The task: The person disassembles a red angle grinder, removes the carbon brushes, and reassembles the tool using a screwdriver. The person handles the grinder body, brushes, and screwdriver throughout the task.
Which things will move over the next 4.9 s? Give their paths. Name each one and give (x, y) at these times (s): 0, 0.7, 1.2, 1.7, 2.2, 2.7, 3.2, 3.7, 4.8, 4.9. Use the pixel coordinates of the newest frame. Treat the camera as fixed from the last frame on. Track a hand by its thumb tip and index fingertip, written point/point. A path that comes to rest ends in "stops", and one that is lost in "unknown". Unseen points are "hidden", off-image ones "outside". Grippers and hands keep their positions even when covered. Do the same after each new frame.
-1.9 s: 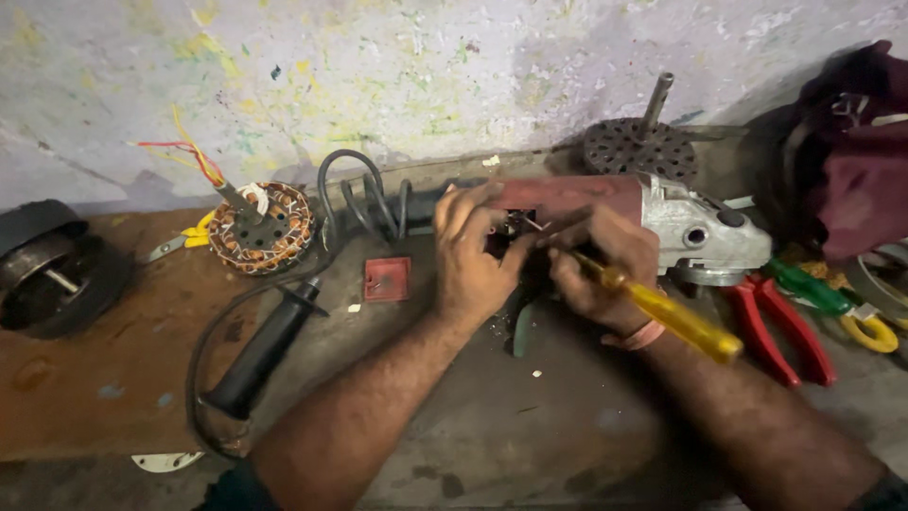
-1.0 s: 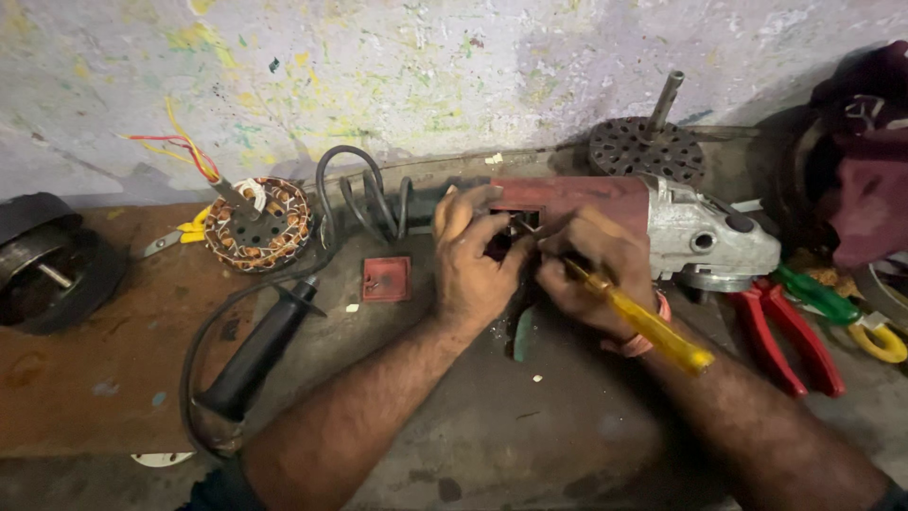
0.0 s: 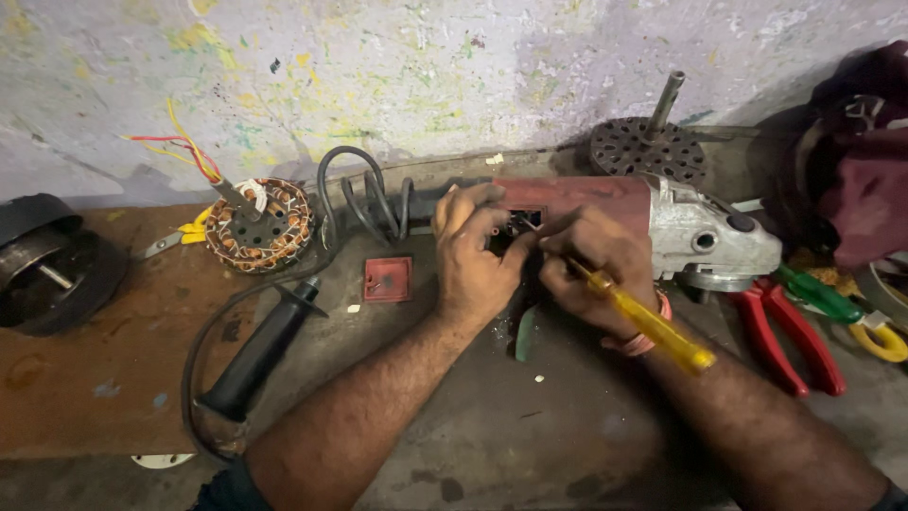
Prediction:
yellow-handled screwdriver: (609, 290) (640, 288) (633, 295) (634, 289) (592, 318) (499, 331) hidden hidden (509, 310) (509, 310)
small red square brush cover: (387, 278) (387, 278) (401, 270) (450, 239) (512, 199) (506, 195) (505, 283) (504, 319) (515, 226) (515, 226)
left hand: (528, 236)/(508, 222) (530, 236)/(506, 220) (402, 289)/(399, 253) (394, 276)/(404, 251) (499, 213)/(519, 171) (485, 209)/(501, 164) (488, 279)/(526, 242) (491, 312)/(529, 267) (448, 174)/(450, 154) (451, 181)/(457, 164)
right hand: (552, 257)/(554, 244) (565, 250)/(566, 240) (566, 250)/(561, 237) (571, 244)/(565, 231) (546, 284)/(554, 266) (519, 358)/(527, 333) (517, 318)/(510, 247) (516, 348)/(490, 287) (519, 263)/(522, 205) (519, 264)/(522, 206)

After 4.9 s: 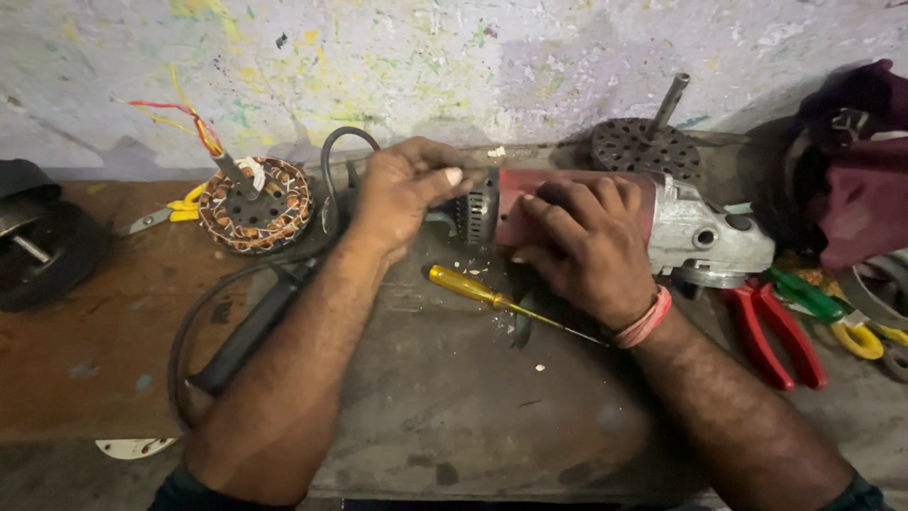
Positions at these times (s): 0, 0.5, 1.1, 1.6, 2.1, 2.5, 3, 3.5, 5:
left hand: (454, 173)/(460, 156) (466, 190)/(480, 173) (497, 216)/(500, 190) (506, 248)/(510, 183) (505, 249)/(503, 186) (506, 260)/(505, 184) (505, 251)/(506, 192) (505, 252)/(489, 168) (497, 238)/(490, 177)
right hand: (520, 258)/(527, 200) (522, 256)/(522, 205) (525, 254)/(535, 197) (539, 260)/(551, 187) (538, 268)/(548, 187) (543, 258)/(550, 194) (544, 254)/(548, 193) (536, 254)/(553, 177) (519, 247)/(529, 193)

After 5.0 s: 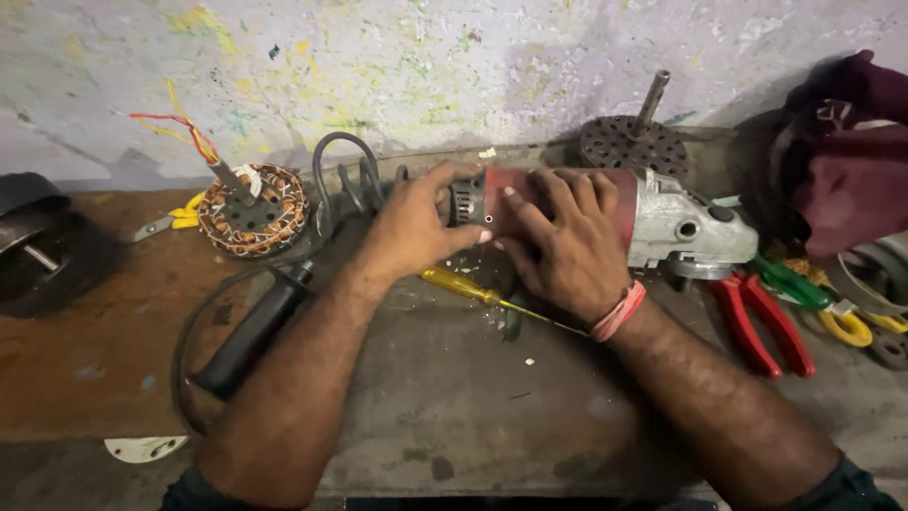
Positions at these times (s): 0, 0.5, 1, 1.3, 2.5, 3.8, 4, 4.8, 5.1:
left hand: (480, 235)/(471, 177) (484, 217)/(472, 171) (410, 181)/(424, 165) (429, 189)/(442, 168) (509, 247)/(529, 223) (481, 228)/(479, 214) (477, 222)/(479, 210) (481, 226)/(476, 212) (471, 226)/(483, 215)
right hand: (500, 243)/(507, 190) (507, 236)/(515, 189) (514, 226)/(520, 186) (508, 233)/(521, 190) (514, 252)/(517, 243) (536, 209)/(553, 196) stops

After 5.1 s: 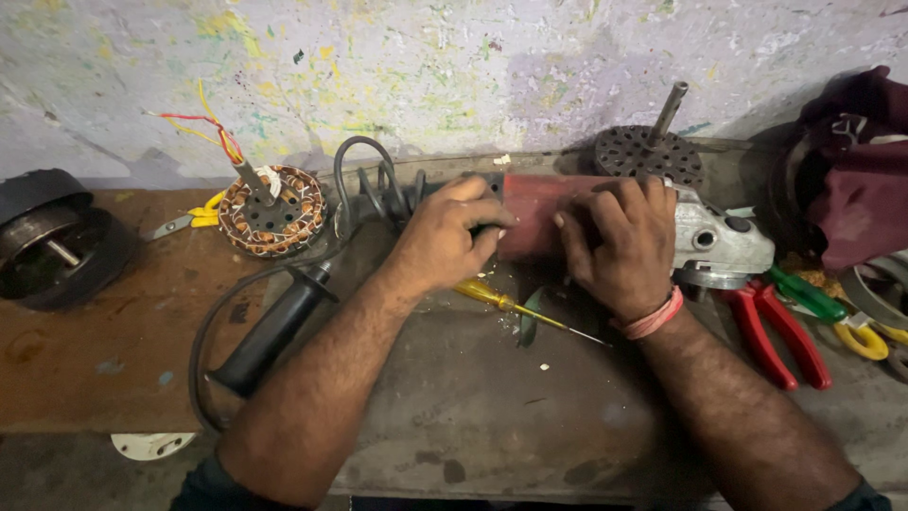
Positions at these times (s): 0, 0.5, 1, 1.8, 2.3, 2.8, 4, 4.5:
green-handled screwdriver: (810, 297) (810, 297) (810, 297) (791, 277) (812, 286) hidden (511, 350) (516, 343)
left hand: (495, 232)/(507, 221) (509, 231)/(504, 220) (512, 231)/(499, 218) (495, 227)/(510, 217) (501, 226)/(507, 217) (508, 228)/(502, 217) (509, 236)/(498, 194) (509, 234)/(498, 190)
right hand: (562, 217)/(581, 207) (563, 218)/(581, 206) (565, 217)/(582, 207) (820, 264)/(840, 262) (781, 280)/(810, 276) unknown

